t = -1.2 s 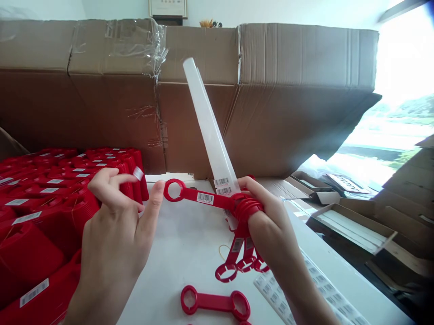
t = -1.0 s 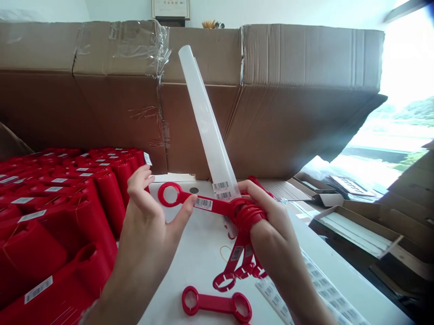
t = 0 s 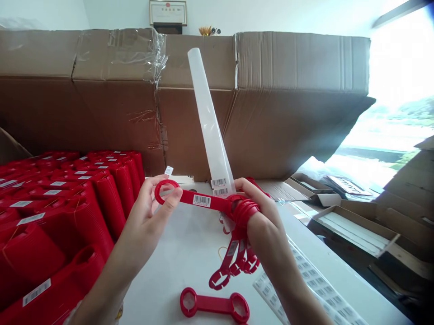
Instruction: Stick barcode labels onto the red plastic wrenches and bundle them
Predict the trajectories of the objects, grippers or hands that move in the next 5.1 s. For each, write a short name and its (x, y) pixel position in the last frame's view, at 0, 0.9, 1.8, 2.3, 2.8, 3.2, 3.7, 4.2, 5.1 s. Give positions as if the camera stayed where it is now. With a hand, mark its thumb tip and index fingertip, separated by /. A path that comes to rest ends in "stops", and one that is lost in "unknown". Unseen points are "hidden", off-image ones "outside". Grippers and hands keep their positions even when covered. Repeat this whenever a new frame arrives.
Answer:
bunch of red plastic wrenches: (231, 222) (228, 224) (230, 240) (230, 242) (227, 240) (229, 231) (230, 231) (224, 233) (240, 235)
white label backing strip: (211, 131) (214, 119) (197, 137) (196, 137) (184, 115) (209, 128) (211, 128) (203, 115) (223, 104)
barcode label: (169, 171) hidden (196, 220) (195, 218) (195, 216) (200, 206) (199, 206) (195, 209) (230, 253)
right hand: (232, 208)/(223, 199) (233, 200)/(227, 195) (225, 211)/(220, 213) (225, 210)/(220, 214) (224, 209)/(214, 208) (227, 209)/(221, 199) (226, 207)/(220, 199) (222, 206)/(213, 203) (233, 207)/(232, 199)

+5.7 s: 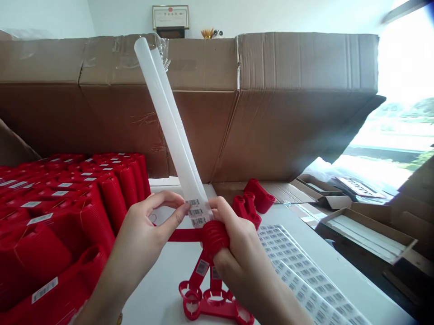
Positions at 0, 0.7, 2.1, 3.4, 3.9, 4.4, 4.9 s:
bunch of red plastic wrenches: (210, 253) (228, 238) (232, 249) (224, 236) (220, 239) (224, 236) (238, 238)
white label backing strip: (172, 134) (198, 144) (193, 142) (204, 133) (196, 134) (202, 141) (203, 124)
barcode label: (202, 267) (219, 247) (220, 265) (212, 247) (209, 250) (213, 247) hidden
barcode label: (193, 203) (189, 220) (200, 223) (199, 209) (195, 212) (197, 208) (210, 224)
barcode label: (196, 212) (187, 263) (188, 278) (170, 177) (164, 183) (164, 187) (152, 189)
left hand: (192, 199)/(186, 205) (189, 207)/(181, 229) (201, 216)/(193, 229) (186, 201)/(169, 188) (203, 208)/(163, 181) (184, 200)/(159, 180) (159, 204)/(136, 182)
right hand: (217, 243)/(200, 225) (227, 208)/(218, 197) (229, 215)/(217, 204) (223, 204)/(217, 195) (220, 202)/(212, 200) (222, 204)/(214, 195) (231, 206)/(228, 196)

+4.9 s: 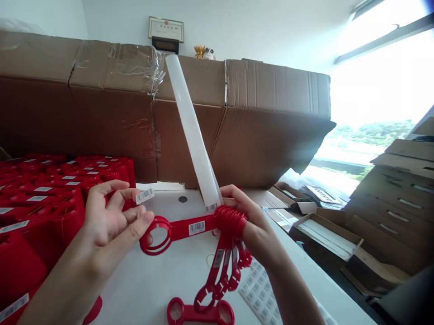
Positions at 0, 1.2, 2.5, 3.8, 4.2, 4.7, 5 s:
bunch of red plastic wrenches: (220, 239) (216, 255) (209, 247) (251, 222) (245, 232) (233, 236) (227, 236)
white label backing strip: (193, 135) (176, 153) (184, 146) (171, 244) (169, 243) stops
barcode label: (144, 195) (183, 228) (181, 215) hidden hidden hidden hidden
left hand: (151, 210)/(128, 187) (181, 217)/(179, 223) (188, 207)/(174, 196) (182, 241)/(178, 235) (243, 240)/(237, 229) (234, 232)/(235, 229) (250, 273)/(234, 262)
right hand: (216, 210)/(213, 201) (209, 219)/(199, 209) (204, 212)/(200, 202) (245, 188)/(244, 184) (237, 194)/(236, 193) (225, 194)/(225, 193) (217, 200)/(222, 203)

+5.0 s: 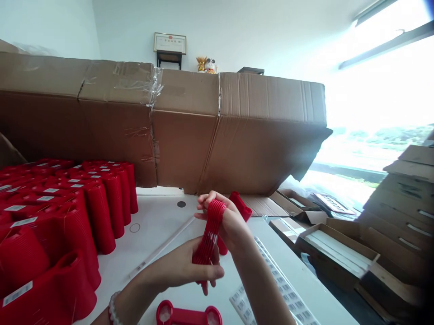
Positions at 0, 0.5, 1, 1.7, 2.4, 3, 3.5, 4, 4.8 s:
bunch of red plastic wrenches: (210, 237) (133, 305) outside (138, 240) (136, 239) (137, 243) stops
white label backing strip: (161, 246) (161, 246) (161, 246) (161, 246) (161, 246) (161, 246) (170, 236) (172, 220) (176, 180)
stack of red plastic wrenches: (189, 316) (189, 316) (189, 316) (189, 316) (189, 316) (189, 316) (184, 316) (180, 258) (170, 196)
left hand: (228, 272)/(216, 262) (168, 310)/(148, 319) (134, 319)/outside outside outside outside (157, 256)/(153, 247) unknown
right hand: (202, 203)/(207, 206) (190, 261)/(171, 238) outside (146, 242)/(147, 236) (141, 243)/(142, 237) (184, 310)/(181, 295) outside/(194, 320) (192, 272)/(190, 268) (188, 195)/(189, 192)

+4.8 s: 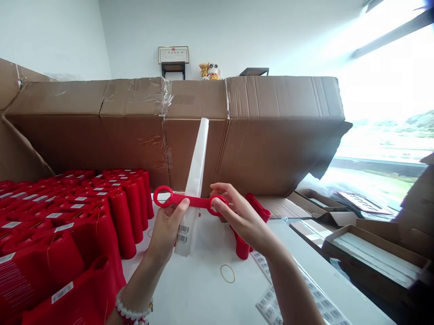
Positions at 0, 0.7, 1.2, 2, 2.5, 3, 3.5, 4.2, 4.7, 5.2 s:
white label backing strip: (194, 185) (205, 178) (203, 174) (203, 191) (216, 164) (211, 186) (210, 191) (211, 191) (211, 193) (207, 195)
barcode label: (184, 229) hidden hidden (205, 224) (203, 215) (194, 209) (187, 204) stops
barcode label: (182, 238) hidden hidden (206, 233) (202, 222) (193, 219) (183, 246) (184, 247) (182, 251) (189, 245)
left hand: (191, 196)/(195, 200) (209, 209)/(207, 200) (205, 207)/(208, 196) (189, 206)/(188, 196) (203, 217)/(201, 223) (190, 206)/(189, 220) (182, 203)/(184, 214) (187, 205)/(183, 219) (182, 203)/(181, 220) (182, 203)/(184, 215)
right hand: (209, 199)/(208, 196) (205, 193)/(205, 198) (205, 191)/(206, 208) (206, 191)/(209, 209) (205, 193)/(216, 210) (208, 191)/(218, 208) (208, 195)/(217, 214) (209, 195)/(217, 216) (208, 195)/(213, 216) (206, 193)/(213, 214)

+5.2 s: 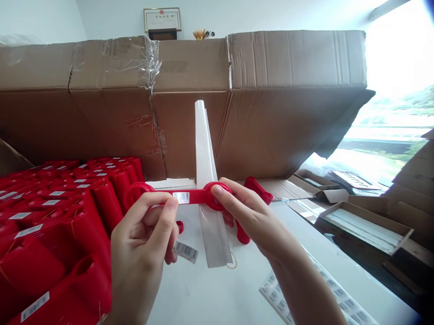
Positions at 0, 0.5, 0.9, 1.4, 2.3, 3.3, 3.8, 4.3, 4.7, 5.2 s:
white label backing strip: (208, 183) (213, 181) (216, 180) (216, 180) (217, 181) (225, 165) (204, 172) (213, 161) (218, 149) (214, 171)
stack of red plastic wrenches: (183, 196) (188, 194) (189, 195) (190, 196) (191, 197) (198, 183) (172, 197) (193, 199) (193, 199) (209, 204)
barcode label: (181, 198) (183, 195) (184, 197) (185, 198) (186, 199) (193, 183) (172, 198) (193, 201) (198, 201) (248, 242)
barcode label: (185, 252) (181, 249) (183, 251) (183, 256) (183, 256) (129, 181) (139, 171) (152, 175) (146, 170) (152, 167)
left hand: (175, 196)/(178, 211) (173, 195)/(175, 209) (181, 196)/(179, 212) (180, 198)/(181, 215) (182, 198)/(180, 216) (157, 186)/(110, 185) (171, 187)/(124, 178) (168, 190)/(135, 183) (145, 189)/(135, 176) (154, 196)/(140, 171)
right hand: (207, 181)/(216, 206) (213, 178)/(219, 204) (215, 179)/(224, 208) (217, 180)/(223, 209) (217, 183)/(223, 211) (221, 176)/(231, 203) (196, 193)/(207, 216) (227, 194)/(234, 208) (226, 190)/(228, 201) (232, 198)/(233, 206)

